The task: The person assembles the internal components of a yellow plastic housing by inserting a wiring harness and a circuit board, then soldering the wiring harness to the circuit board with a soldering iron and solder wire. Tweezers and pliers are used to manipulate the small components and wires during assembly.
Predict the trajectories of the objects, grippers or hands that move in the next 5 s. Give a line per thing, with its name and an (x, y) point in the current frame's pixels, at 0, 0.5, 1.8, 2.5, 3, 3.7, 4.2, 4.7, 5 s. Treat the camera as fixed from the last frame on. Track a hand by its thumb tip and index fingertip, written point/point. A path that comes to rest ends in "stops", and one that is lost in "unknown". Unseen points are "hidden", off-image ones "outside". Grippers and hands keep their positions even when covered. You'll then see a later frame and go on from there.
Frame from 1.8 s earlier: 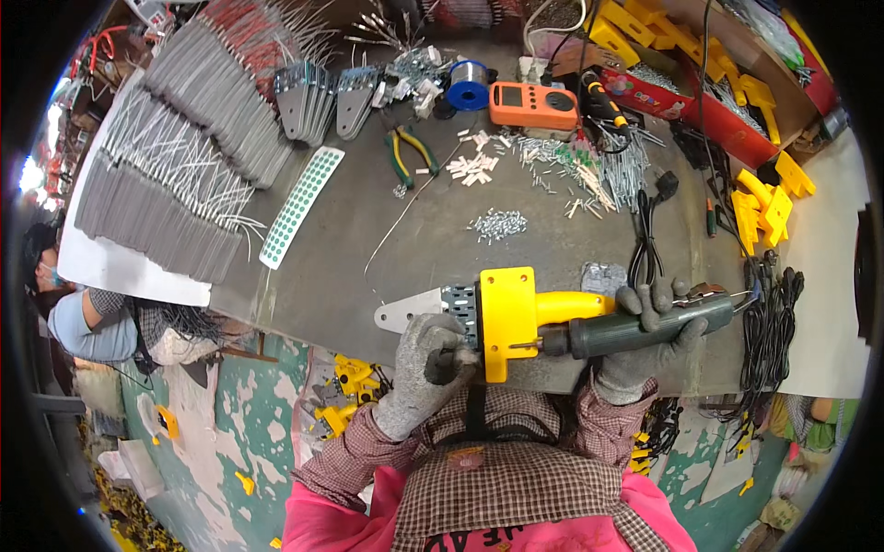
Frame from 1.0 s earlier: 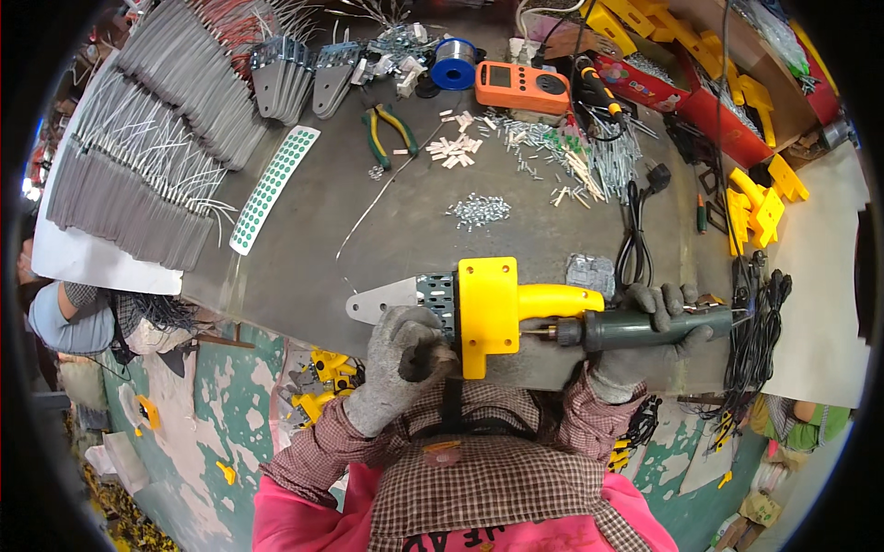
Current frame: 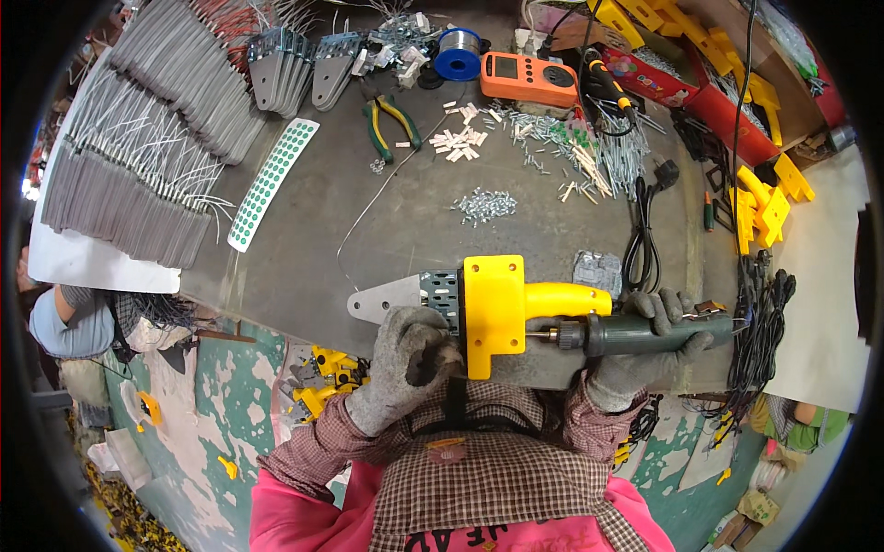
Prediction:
assembled yellow pipe welder: (495, 306) (491, 310) (509, 330) (481, 287) stops
dark green electric screwdriver: (644, 334) (644, 331) (760, 353) stops
black power cord with plug: (642, 241) (642, 241) (653, 248) (604, 166) (606, 166) (626, 149) (631, 163) (617, 171) (615, 174)
round black dial knob: hidden hidden hidden hidden (413, 81) (388, 264) (378, 259) (476, 274) (476, 275)
left hand: (447, 351)/(443, 336) (445, 355)/(451, 337) (436, 371)/(427, 305) (449, 87)/(428, 78) (415, 94)/(401, 71) (379, 284)/(396, 244) (377, 271)/(387, 237) (455, 296)/(481, 268) (452, 300)/(476, 272)
right hand: (710, 339)/(690, 307) (707, 338)/(684, 306) (662, 185)/(668, 171) (565, 79)/(558, 58) (551, 76)/(550, 63) (572, 80)/(560, 60) (563, 78)/(555, 60) (561, 78)/(552, 56) (556, 74)/(551, 57)

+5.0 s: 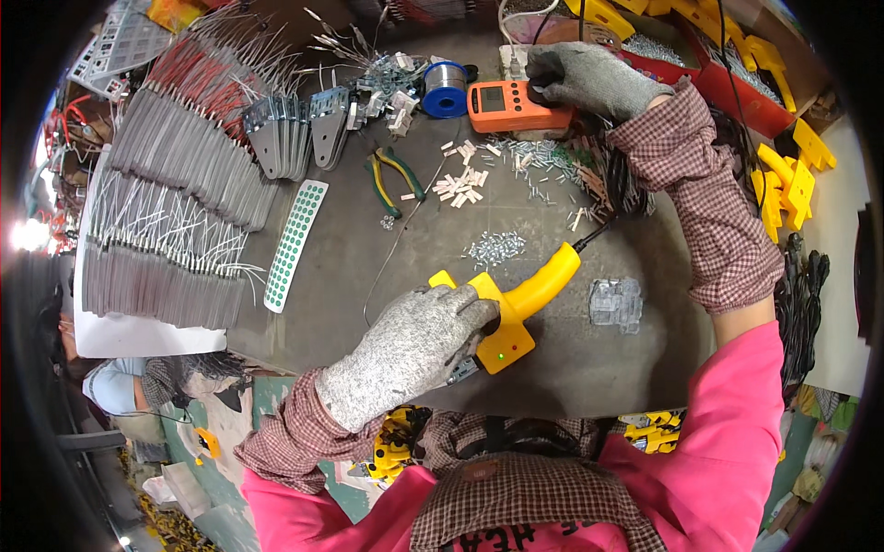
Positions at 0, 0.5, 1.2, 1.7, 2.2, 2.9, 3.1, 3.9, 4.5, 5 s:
assembled yellow pipe welder: (503, 331) (503, 331) (503, 331) (503, 331) (500, 350) (413, 464) (413, 464) (413, 464) (488, 348) (516, 361)
black power cord with plug: (624, 186) (624, 186) (631, 180) (630, 188) (622, 190) (672, 279) (690, 266) (690, 266) (690, 266) (682, 252)
round black dial knob: (489, 320) (492, 318) (486, 319) (482, 320) (489, 327) (499, 336) (499, 336) (494, 335) (491, 335) hidden
sheet of green dot stickers: (293, 244) (293, 244) (293, 244) (293, 244) (293, 244) (311, 225) (324, 215) (358, 241) (328, 265) (328, 265)
left hand: (468, 347)/(489, 318) (472, 339)/(483, 314) (495, 324)/(477, 302) (482, 325)/(485, 303) (565, 298)/(521, 278) (315, 222)/(301, 214) (327, 237)/(320, 222) (344, 278)/(340, 259) (446, 392)/(454, 342) (533, 383)/(537, 321)
right hand: (546, 90)/(537, 70) (540, 93)/(533, 71) (546, 92)/(541, 70) (544, 97)/(540, 74) (547, 95)/(545, 80) (660, 180)/(666, 139) (457, 245)/(456, 191) (364, 275)/(343, 258) (497, 278)/(506, 256) (684, 180)/(689, 153)

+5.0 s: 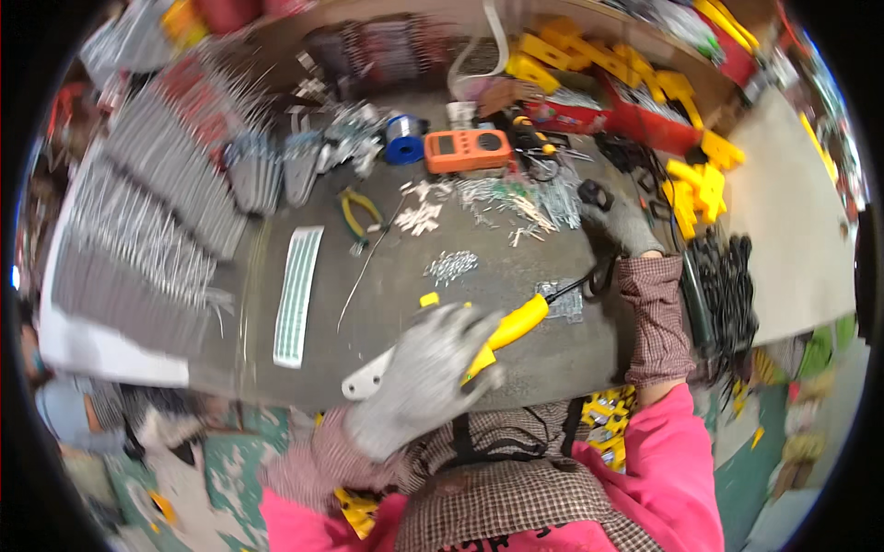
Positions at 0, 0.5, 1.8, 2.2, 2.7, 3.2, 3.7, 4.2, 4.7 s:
assembled yellow pipe welder: (483, 348) (348, 485) hidden hidden hidden hidden hidden hidden hidden
black power cord with plug: (604, 262) (503, 374) hidden hidden hidden hidden hidden hidden hidden
metal heating plate with wires: hidden hidden (247, 178) (240, 181) (451, 360) (454, 360) (433, 362) (417, 362) (409, 375)
black plastic spacer frame: hidden hidden hidden hidden hidden (564, 326) (525, 364) (484, 374) (479, 359)
left hand: (498, 373)/(494, 316) (395, 460)/(385, 446) (262, 188)/(233, 180) (242, 197)/(227, 184) (508, 376)/(519, 334) (538, 357)/(539, 339) (521, 383)/(517, 343) (501, 390)/(499, 341) (495, 374)/(472, 301)
right hand: (599, 206)/(601, 184) (572, 335)/(560, 322) (551, 387)/(530, 373) (589, 198)/(590, 187) (623, 147)/(620, 144) (580, 344)/(582, 328) (545, 375)/(549, 352) (686, 187)/(688, 156) (693, 211)/(714, 196)

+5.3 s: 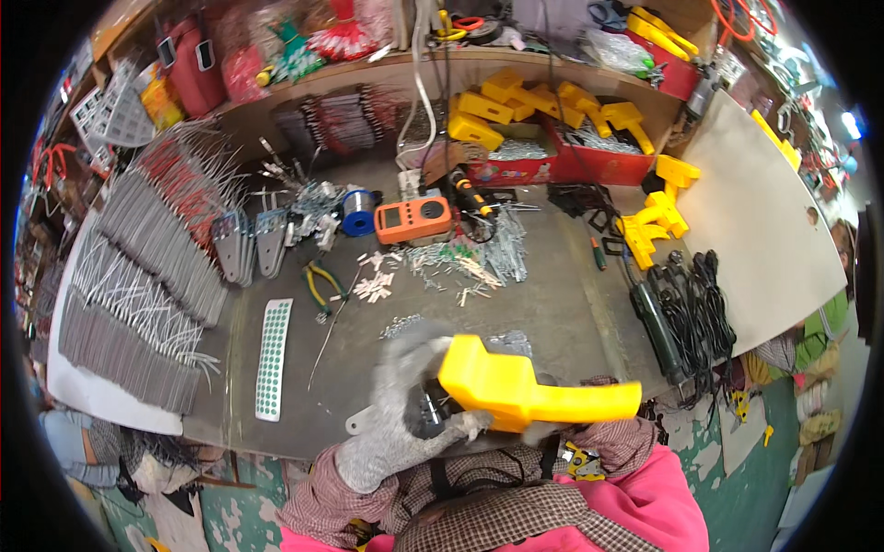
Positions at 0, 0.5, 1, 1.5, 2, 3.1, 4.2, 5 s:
yellow housing half with dial hole: (495, 379) (482, 391) (493, 381) (493, 381) (491, 394) (488, 388) (491, 362) (458, 389)
plain yellow housing half: (508, 417) (578, 292) (593, 270) stops
left hand: (482, 423)/(450, 347) (497, 436)/(500, 358) (515, 287)/(515, 282) (517, 321)/(528, 298) (519, 351)/(531, 334) (482, 381)/(497, 350) (448, 438)/(416, 366) (443, 438)/(423, 377)
right hand: (521, 466)/(472, 359) (584, 331)/(577, 274) (510, 247)/(521, 242) (550, 323)/(550, 310) (544, 394)/(542, 388) (542, 394)/(528, 387) (524, 394)/(516, 347) (488, 399)/(482, 362)

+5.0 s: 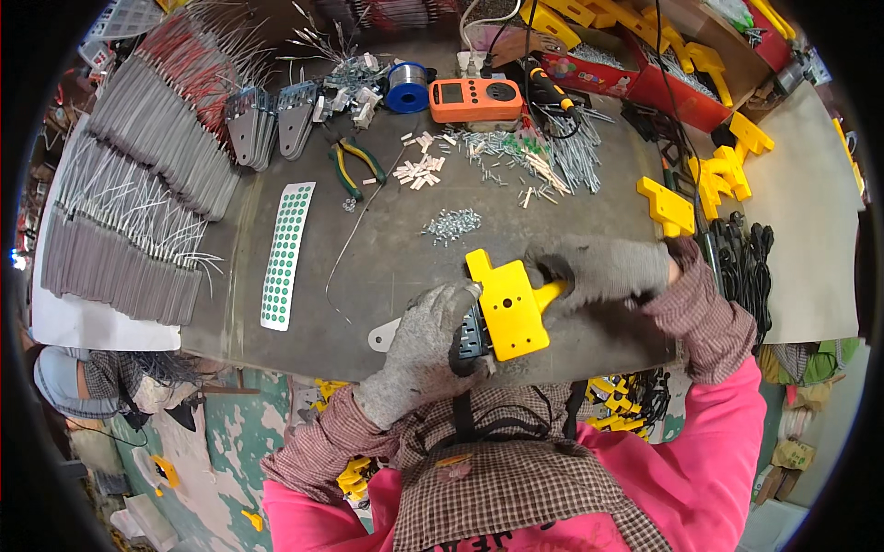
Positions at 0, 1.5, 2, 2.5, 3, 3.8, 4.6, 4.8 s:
dark green electric screwdriver: (709, 253) (634, 268) (627, 269) (631, 266) (626, 265) (628, 273) stops
metal heating plate with wires: (394, 334) (389, 334) (415, 335) (415, 335) (415, 335) (378, 343) stops
left hand: (482, 365)/(473, 288) (471, 359)/(475, 303) (354, 225)/(351, 193) (345, 228)/(343, 213) (362, 221)/(353, 204) (453, 322)/(445, 306) (463, 328)/(452, 309) (461, 327)/(454, 308)
right hand: (546, 327)/(541, 280) (683, 250)/(668, 231) (679, 248)/(662, 214) (681, 249)/(663, 210) (679, 249)/(661, 214) (683, 256)/(664, 226) (684, 257)/(665, 240) (683, 258)/(666, 240)

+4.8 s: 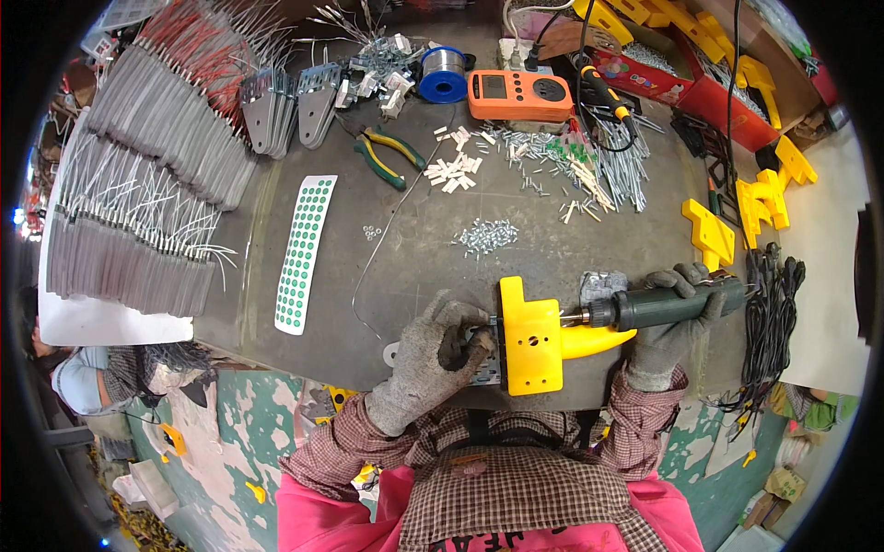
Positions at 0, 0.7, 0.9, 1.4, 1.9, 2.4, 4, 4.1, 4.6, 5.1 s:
dark green electric screwdriver: (666, 305) (672, 309) (721, 376) (729, 422) (683, 403) (670, 396) (817, 337) (819, 360) stops
metal heating plate with wires: (396, 355) (398, 354) (439, 356) (439, 356) (429, 340) (432, 342) (467, 341) (440, 351) hidden (474, 387)
yellow housing half with dial hole: (532, 344) (532, 345) (537, 349) (537, 349) (531, 343) (532, 342) (525, 330) (503, 317) hidden (538, 371)
left hand: (485, 345)/(479, 325) (486, 335)/(487, 318) (393, 249)/(389, 237) (356, 232)/(355, 210) (481, 385)/(470, 375) (489, 388)/(479, 379) (461, 375)/(450, 323) (450, 343)/(428, 320) unknown
right hand: (721, 296)/(706, 273) (723, 290)/(708, 261) (736, 315)/(727, 279) (726, 335)/(715, 305) (723, 339)/(709, 315) (720, 340)/(706, 316) (736, 317)/(757, 290) (733, 325)/(753, 298) outside/(334, 504) (606, 146)/(600, 135)

